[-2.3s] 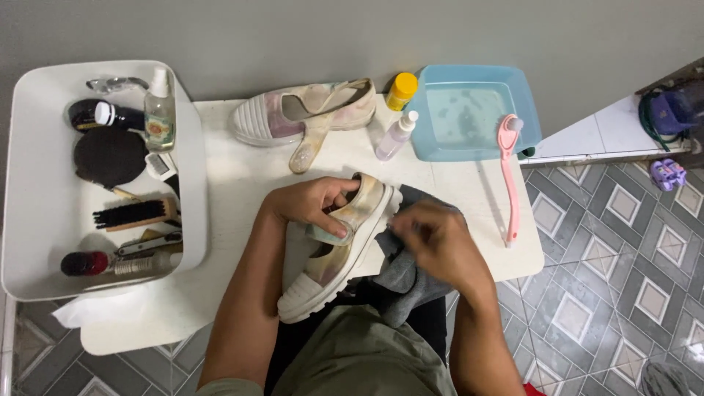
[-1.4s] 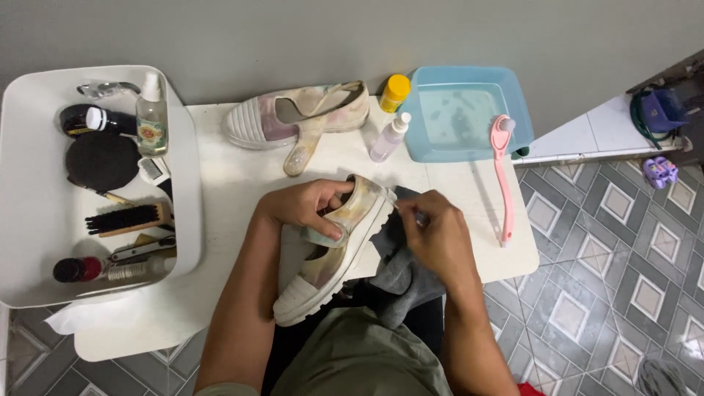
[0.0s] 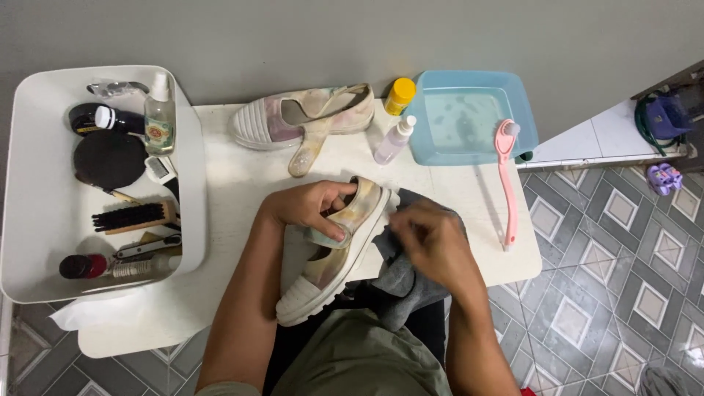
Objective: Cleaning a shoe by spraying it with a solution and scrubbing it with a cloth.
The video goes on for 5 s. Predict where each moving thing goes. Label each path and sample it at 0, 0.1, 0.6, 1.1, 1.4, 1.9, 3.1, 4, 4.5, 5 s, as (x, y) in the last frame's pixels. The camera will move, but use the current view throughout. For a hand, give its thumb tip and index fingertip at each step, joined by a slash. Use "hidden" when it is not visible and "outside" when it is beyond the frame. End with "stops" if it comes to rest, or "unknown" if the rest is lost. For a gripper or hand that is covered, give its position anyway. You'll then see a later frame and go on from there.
clear toothbrush: (387, 218) (385, 223) (458, 125) (464, 155) (378, 244) (380, 225) (375, 242) (391, 208) (373, 210) (371, 210)
left hand: (340, 239)/(370, 191) (342, 239)/(370, 191) (342, 238)/(370, 194) (335, 243)/(372, 198) (338, 244)/(372, 197) (337, 244)/(371, 197) (338, 246)/(373, 197) (339, 248)/(374, 197) (339, 241)/(340, 202) (332, 231)/(335, 233)
right hand: (396, 226)/(386, 227) (396, 227)/(383, 226) (464, 137)/(458, 131) (470, 171)/(469, 161) (392, 246)/(380, 243) (390, 232)/(379, 229) (389, 245)/(379, 246) (395, 218)/(391, 222) (358, 235)/(370, 209) (355, 233)/(368, 212)

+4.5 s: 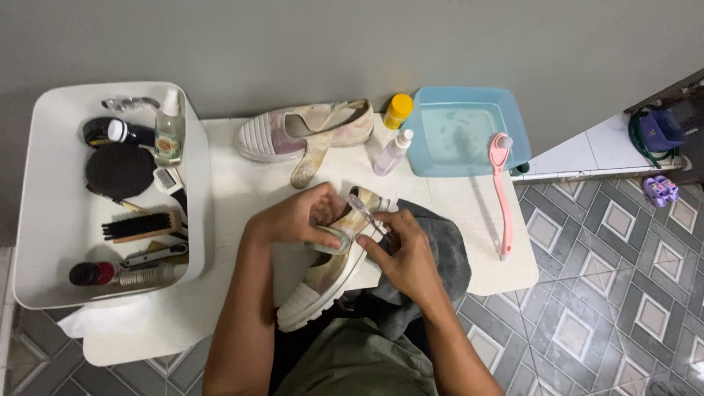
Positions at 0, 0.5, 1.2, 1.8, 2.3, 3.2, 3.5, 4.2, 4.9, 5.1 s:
clear toothbrush: (374, 220) (372, 219) (371, 219) (374, 220) (375, 221) (375, 221) (375, 222) (394, 228) (381, 226) (383, 226)
left hand: (342, 250)/(342, 213) (335, 239)/(337, 242) (290, 218)/(293, 220) (321, 217)/(327, 215) (347, 223)/(351, 227) (346, 228)/(345, 210) (347, 232)/(342, 227) (353, 250)/(349, 232) (337, 236)/(333, 233) (334, 229)/(332, 231)
right hand: (359, 244)/(371, 219) (357, 242)/(369, 222) (356, 241)/(369, 221) (355, 242)/(368, 221) (356, 242)/(368, 222) (358, 242)/(368, 223) (358, 243)/(369, 223) (403, 235)/(396, 228) (388, 233)/(386, 228) (386, 234)/(384, 227)

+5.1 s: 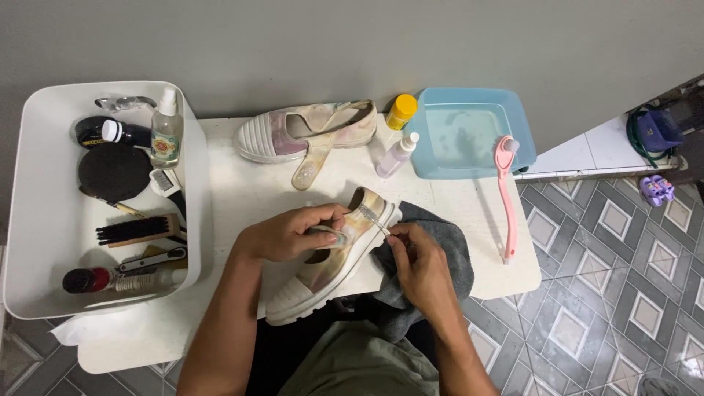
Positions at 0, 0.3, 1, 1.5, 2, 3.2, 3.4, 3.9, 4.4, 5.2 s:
clear toothbrush: (386, 231) (391, 235) (394, 232) (390, 225) (392, 233) (395, 234) (408, 230) (417, 238) (429, 250) (429, 250)
small pale lilac spray bottle: (397, 155) (397, 155) (397, 155) (397, 155) (397, 155) (397, 155) (397, 155) (397, 155) (438, 167) (398, 224)
left hand: (337, 235)/(335, 237) (324, 231)/(319, 229) (308, 219)/(306, 214) (318, 205)/(327, 208) (332, 207)/(330, 197) (327, 228)/(353, 200) (326, 229)/(354, 200) (326, 226)/(353, 200) (328, 225)/(354, 200) (335, 228)/(360, 200)
right hand: (390, 240)/(388, 232) (392, 242)/(389, 236) (389, 241)/(392, 233) (359, 235)/(377, 210) (366, 242)/(380, 217) (364, 236)/(380, 212) (393, 236)/(401, 209) (410, 199)/(434, 167) (431, 174)/(460, 134) (398, 242)/(388, 204)

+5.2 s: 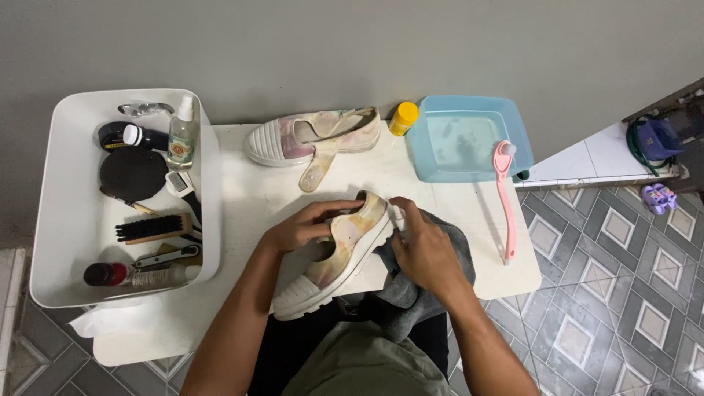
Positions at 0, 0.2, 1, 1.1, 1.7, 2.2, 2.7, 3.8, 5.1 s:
clear toothbrush: (427, 232) (427, 232) (427, 232) (427, 232) (427, 232) (427, 232) (427, 232) (455, 154) (364, 240)
small pale lilac spray bottle: (400, 223) (400, 225) (358, 235) (358, 235) (384, 226) (417, 153) (411, 164) stops
left hand: (340, 226)/(363, 200) (340, 226)/(363, 201) (340, 230)/(362, 205) (339, 230)/(360, 204) (343, 228)/(361, 204) (341, 227)/(360, 203) (341, 229)/(362, 202) (338, 229)/(358, 204) (331, 228)/(353, 219)
right hand: (400, 240)/(391, 203) (401, 241)/(391, 205) (352, 245)/(341, 214) (351, 248)/(340, 218) (376, 239)/(375, 209) (404, 155)/(423, 125) (400, 166)/(428, 130) (468, 162)/(464, 164) (373, 263)/(363, 261)

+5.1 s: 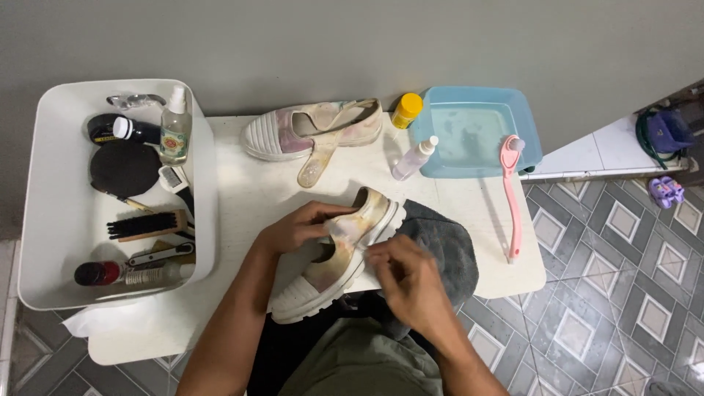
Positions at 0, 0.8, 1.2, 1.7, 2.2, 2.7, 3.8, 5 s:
clear toothbrush: (364, 247) (397, 229) (404, 220) (383, 226) (388, 225) (398, 239) (415, 224) (385, 245)
right hand: (374, 264)/(363, 262) (405, 240)/(396, 237) (410, 230)/(402, 225) (386, 244)/(379, 241) (395, 240)/(384, 234) (408, 251)/(396, 248) (421, 231)/(414, 225) (398, 255)/(387, 249)

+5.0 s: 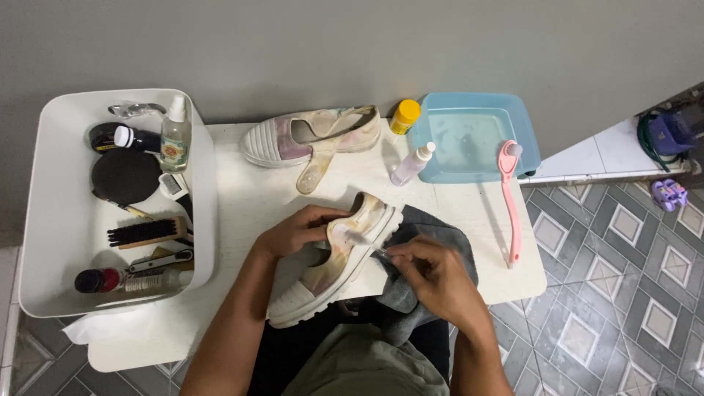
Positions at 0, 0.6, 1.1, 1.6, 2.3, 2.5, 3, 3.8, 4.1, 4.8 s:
clear toothbrush: (381, 252) (397, 228) (376, 236) (378, 232) (391, 241) (387, 243) (386, 248) (391, 229) (402, 218) (394, 224)
right hand: (396, 261)/(384, 255) (401, 239)/(395, 232) (383, 250)/(371, 246) (383, 246)/(370, 240) (403, 254)/(390, 249) (405, 252)/(393, 245) (401, 259)/(386, 251) (396, 243)/(383, 238) (411, 226)/(403, 220) (403, 236)/(390, 229)

